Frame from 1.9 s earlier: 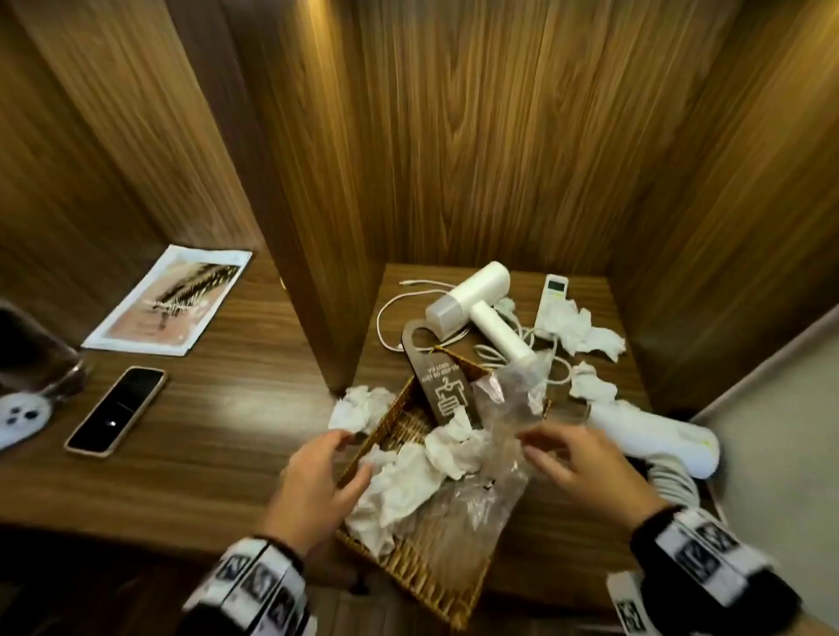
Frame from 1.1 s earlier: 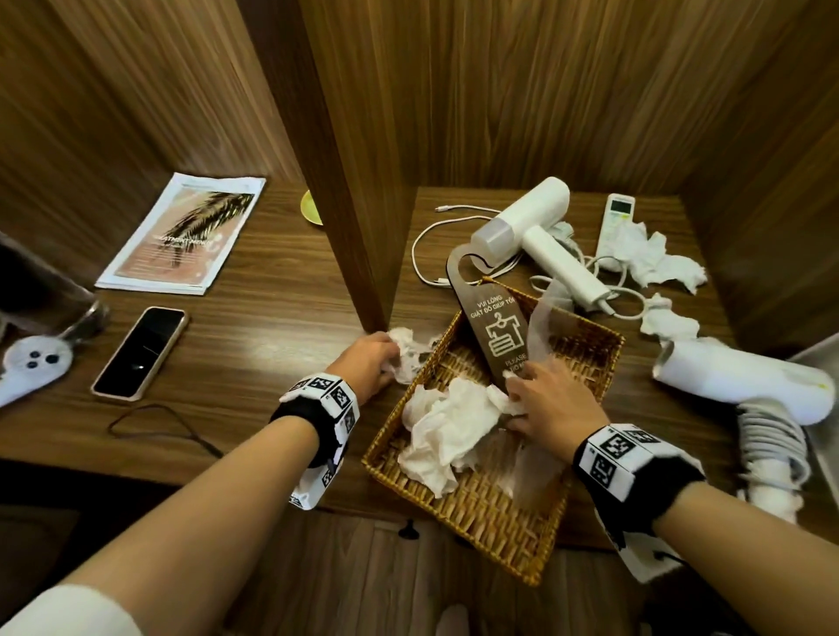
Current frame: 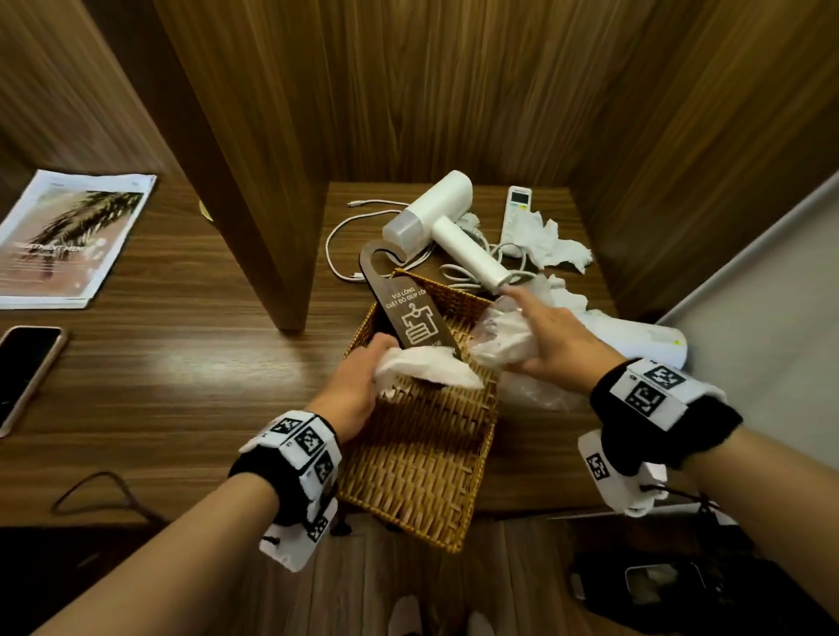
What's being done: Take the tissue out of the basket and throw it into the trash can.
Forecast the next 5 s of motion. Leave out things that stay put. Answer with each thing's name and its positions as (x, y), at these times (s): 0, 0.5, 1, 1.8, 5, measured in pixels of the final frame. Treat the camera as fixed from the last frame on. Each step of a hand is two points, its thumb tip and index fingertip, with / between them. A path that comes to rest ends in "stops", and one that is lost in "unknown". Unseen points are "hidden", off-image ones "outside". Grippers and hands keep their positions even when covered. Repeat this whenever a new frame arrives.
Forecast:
large crumpled white tissue: (422, 367) (428, 297) (466, 280) (537, 294) hidden
clear plastic wrapper: (511, 344) (583, 279) (605, 274) (692, 312) hidden
left hand: (382, 373)/(404, 358) (440, 301)/(433, 298) (491, 267)/(489, 265) (564, 310)/(573, 295) unknown
right hand: (506, 363)/(500, 300) (581, 285)/(591, 283) (590, 258)/(607, 267) (677, 304)/(677, 300) unknown

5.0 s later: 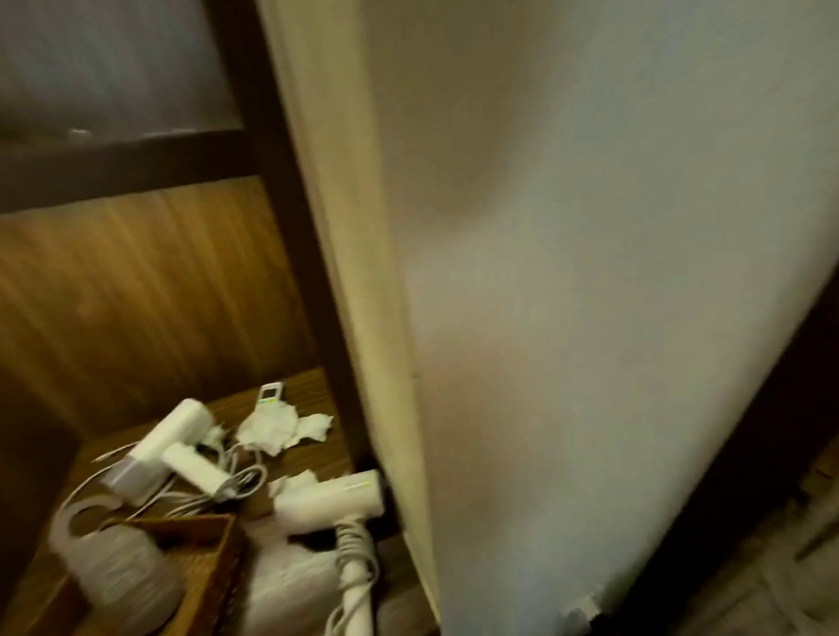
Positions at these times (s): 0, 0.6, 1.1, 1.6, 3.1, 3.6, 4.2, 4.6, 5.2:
crumpled white tissue: (269, 428) (269, 428) (269, 428) (269, 428) hidden hidden hidden hidden outside
white tissue scrap: (312, 428) (312, 428) (312, 428) (312, 428) (302, 435) (318, 469) (310, 466) outside outside

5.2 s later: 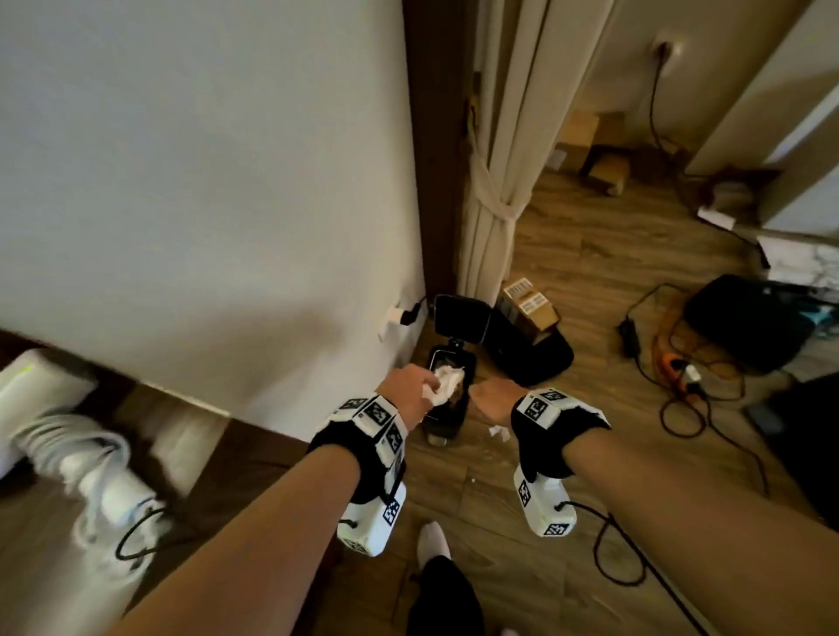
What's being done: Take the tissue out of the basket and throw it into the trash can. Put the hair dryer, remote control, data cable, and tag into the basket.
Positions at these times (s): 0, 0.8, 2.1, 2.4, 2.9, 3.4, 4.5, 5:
crumpled white tissue: (444, 384) (422, 372) (455, 355) hidden hidden hidden hidden hidden
white tissue scrap: (498, 431) (447, 366) hidden hidden hidden hidden hidden hidden
left hand: (428, 397)/(437, 383) (423, 386)/(419, 376) unknown
right hand: (471, 389)/(476, 410) (447, 371)/(451, 363) unknown

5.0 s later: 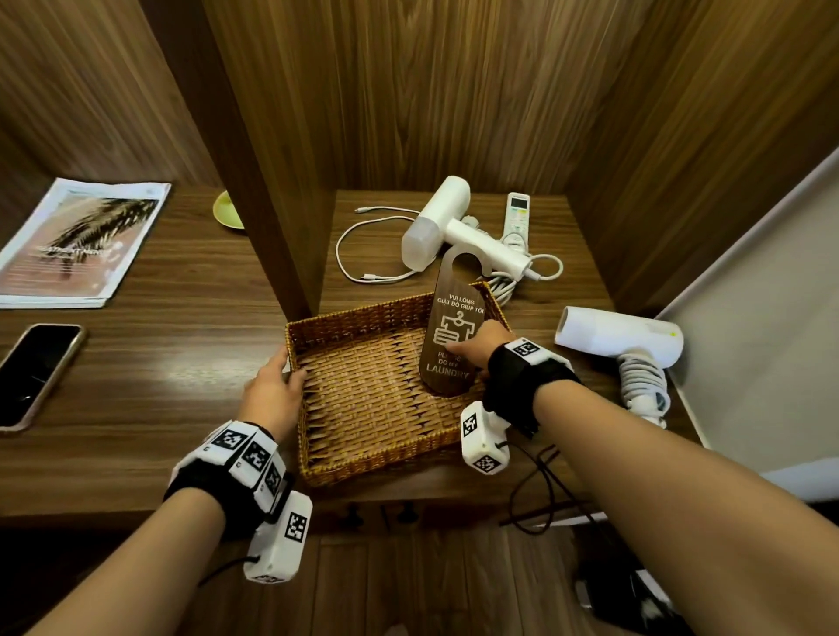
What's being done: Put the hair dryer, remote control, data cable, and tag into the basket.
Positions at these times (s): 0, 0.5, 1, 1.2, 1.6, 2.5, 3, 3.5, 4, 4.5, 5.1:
wicker basket: (393, 387) (416, 375) stops
brown laundry door tag: (454, 325) (435, 326) (400, 352) (370, 361) (327, 355) (331, 358) (347, 334) (342, 331) (303, 344) (276, 352) (348, 319)
white hair dryer with wrapped cord: (629, 350) (629, 350) (627, 353) (626, 353) (540, 296) (382, 379) (352, 407) stops
white hair dryer with translucent nozzle: (446, 226) (446, 226) (446, 226) (446, 226) (446, 226) (446, 226) (443, 224) (459, 188) (425, 336) (399, 368) (403, 357)
left hand: (303, 368)/(305, 347) (419, 346)/(417, 326) (379, 374)/(383, 355) (351, 385)/(355, 365) (306, 384)/(312, 354) (316, 386)/(321, 360) (340, 373)/(337, 352) (333, 372)/(333, 350) (293, 390)/(299, 358) (281, 391)/(277, 359) (332, 354)/(329, 323)
right hand: (442, 346)/(461, 340) (438, 347)/(435, 328) (604, 407)/(662, 378) (616, 411)/(656, 392) (552, 361)/(562, 301) (425, 401)/(398, 352) (467, 277)/(473, 228) (496, 245)/(487, 197) (486, 344)/(440, 308) (453, 343)/(402, 322) (423, 282)/(402, 258)

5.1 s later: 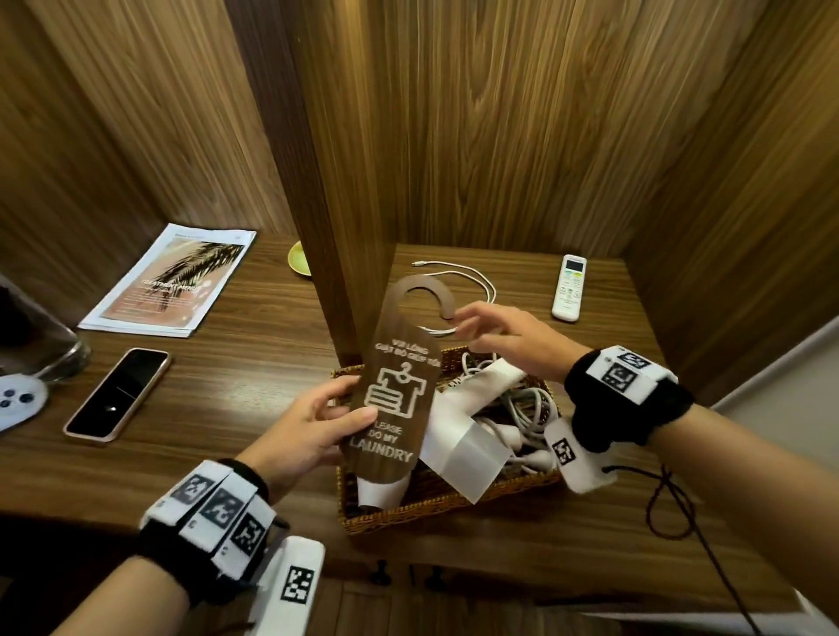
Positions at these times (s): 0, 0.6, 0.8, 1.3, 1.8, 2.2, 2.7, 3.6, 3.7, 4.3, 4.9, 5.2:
brown laundry door tag: (397, 388) (475, 314) (447, 323) (446, 338) (458, 328) stops
white remote control: (569, 287) (569, 287) (569, 287) (569, 287) (568, 286) (569, 298) (568, 296) (482, 351) stops
white data cable: (456, 288) (456, 288) (456, 288) (456, 288) (456, 288) (456, 288) (456, 288) (456, 288) (456, 288) (441, 290) (540, 296) (542, 313)
left hand: (379, 416)/(379, 381) (339, 405)/(335, 395) (337, 434)/(340, 406) (341, 431)/(340, 402) (347, 420)/(356, 395) (344, 418)/(356, 394) (348, 418)/(346, 390) (349, 418)/(347, 392) (351, 416)/(347, 390) (354, 420)/(354, 393) (355, 419)/(351, 396) (353, 419)/(347, 398)
right hand: (470, 347)/(452, 322) (492, 297)/(499, 281) (458, 312)/(459, 294) (477, 341)/(481, 335) (558, 327)/(561, 302) (559, 329)/(573, 314) (584, 334)/(578, 294) (525, 337)/(506, 334) (555, 303)/(546, 310) (501, 324)/(492, 321) (537, 347)/(579, 306) (562, 351)/(596, 316)

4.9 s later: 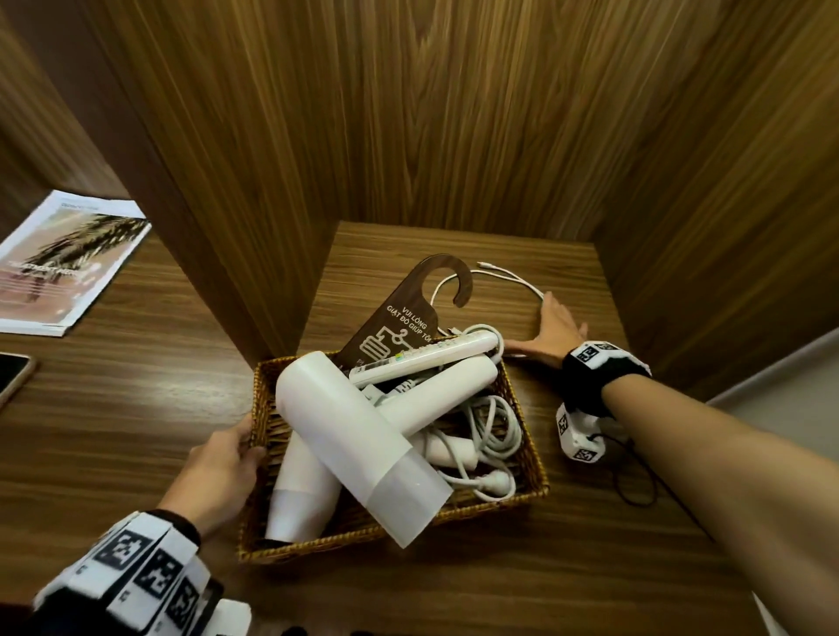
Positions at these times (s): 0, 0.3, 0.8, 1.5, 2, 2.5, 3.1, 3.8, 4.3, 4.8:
wicker basket: (389, 452) (389, 452) (389, 452) (389, 452) (389, 452) (389, 452) (391, 455) (314, 521) (177, 542) (140, 508)
white data cable: (496, 288) (498, 309) (509, 319) (454, 338) (411, 393) (448, 397) stops
left hand: (259, 446)/(260, 414) (258, 445)/(256, 416) (259, 448)/(257, 419) (261, 444)/(266, 421) (262, 442)/(269, 421) (262, 444)/(264, 416) (262, 444)/(258, 415) (140, 521)/(147, 501) (10, 517)/(25, 497) outside/(1, 458)
right hand: (494, 346)/(543, 297) (522, 351)/(562, 309) (540, 355)/(563, 340) (486, 379)/(479, 380) (446, 442)/(457, 445) (464, 425)/(494, 380) (511, 398)/(510, 369) (446, 474)/(427, 482) (336, 510)/(315, 505) (295, 483)/(286, 469)

